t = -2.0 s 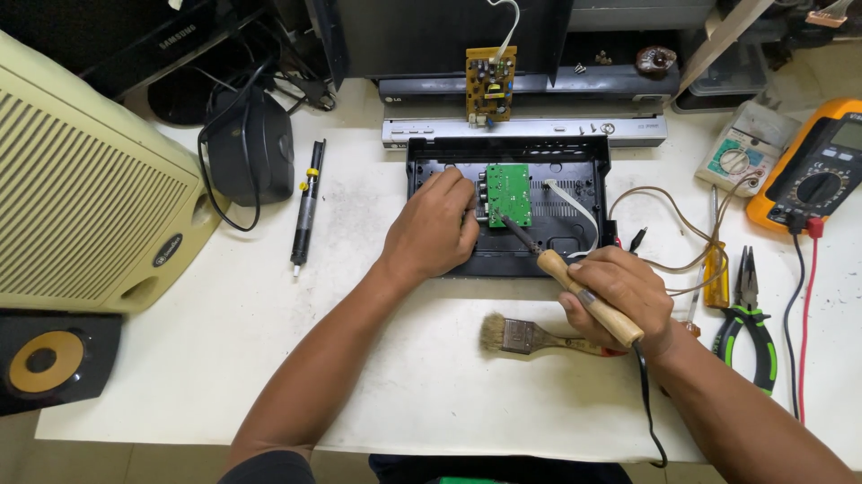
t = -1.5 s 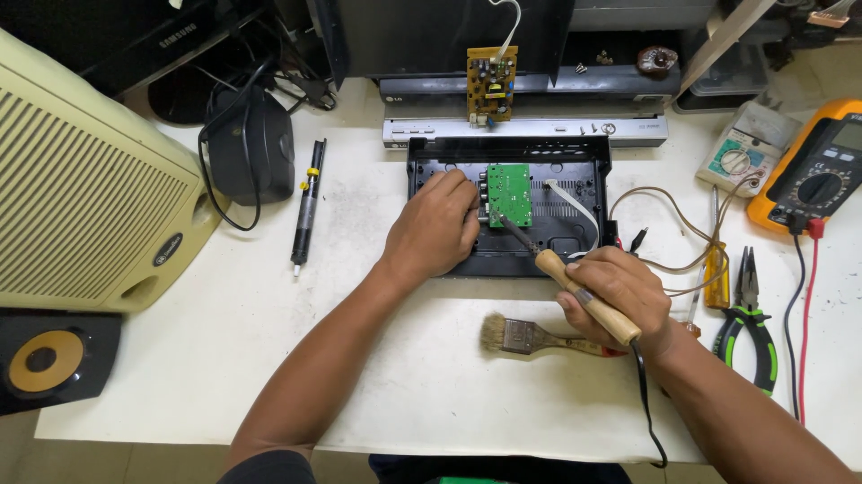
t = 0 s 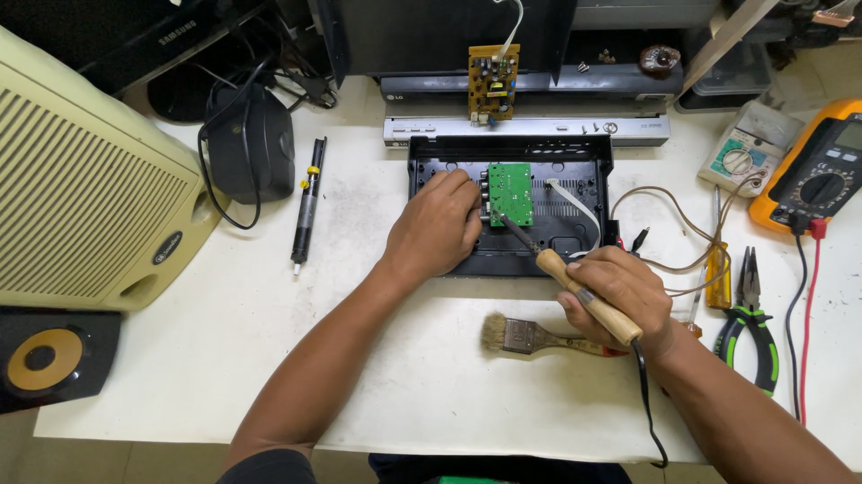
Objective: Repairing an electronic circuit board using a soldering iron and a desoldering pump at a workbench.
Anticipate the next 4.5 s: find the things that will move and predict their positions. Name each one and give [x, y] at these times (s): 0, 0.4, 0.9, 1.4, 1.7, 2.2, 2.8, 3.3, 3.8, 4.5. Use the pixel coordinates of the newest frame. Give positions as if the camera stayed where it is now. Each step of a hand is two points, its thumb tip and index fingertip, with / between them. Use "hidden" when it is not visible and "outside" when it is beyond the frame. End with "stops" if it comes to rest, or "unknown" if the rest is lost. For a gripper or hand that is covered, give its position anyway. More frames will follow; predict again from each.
wooden-handled soldering iron: [570, 280] [574, 278] [599, 260] [642, 236] [666, 237] [614, 252] [605, 256] stops
left hand: [473, 207]/[474, 211] [475, 207]/[475, 210] [473, 183]/[473, 188] [481, 191]/[480, 190] [491, 196]/[488, 194] [491, 196]/[493, 197] [494, 192]/[495, 194] stops
right hand: [565, 287]/[570, 274] [568, 289]/[576, 272] [590, 272]/[606, 250] [644, 244]/[656, 221] [672, 247]/[678, 226] [618, 257]/[630, 241] [600, 266]/[614, 243] stops

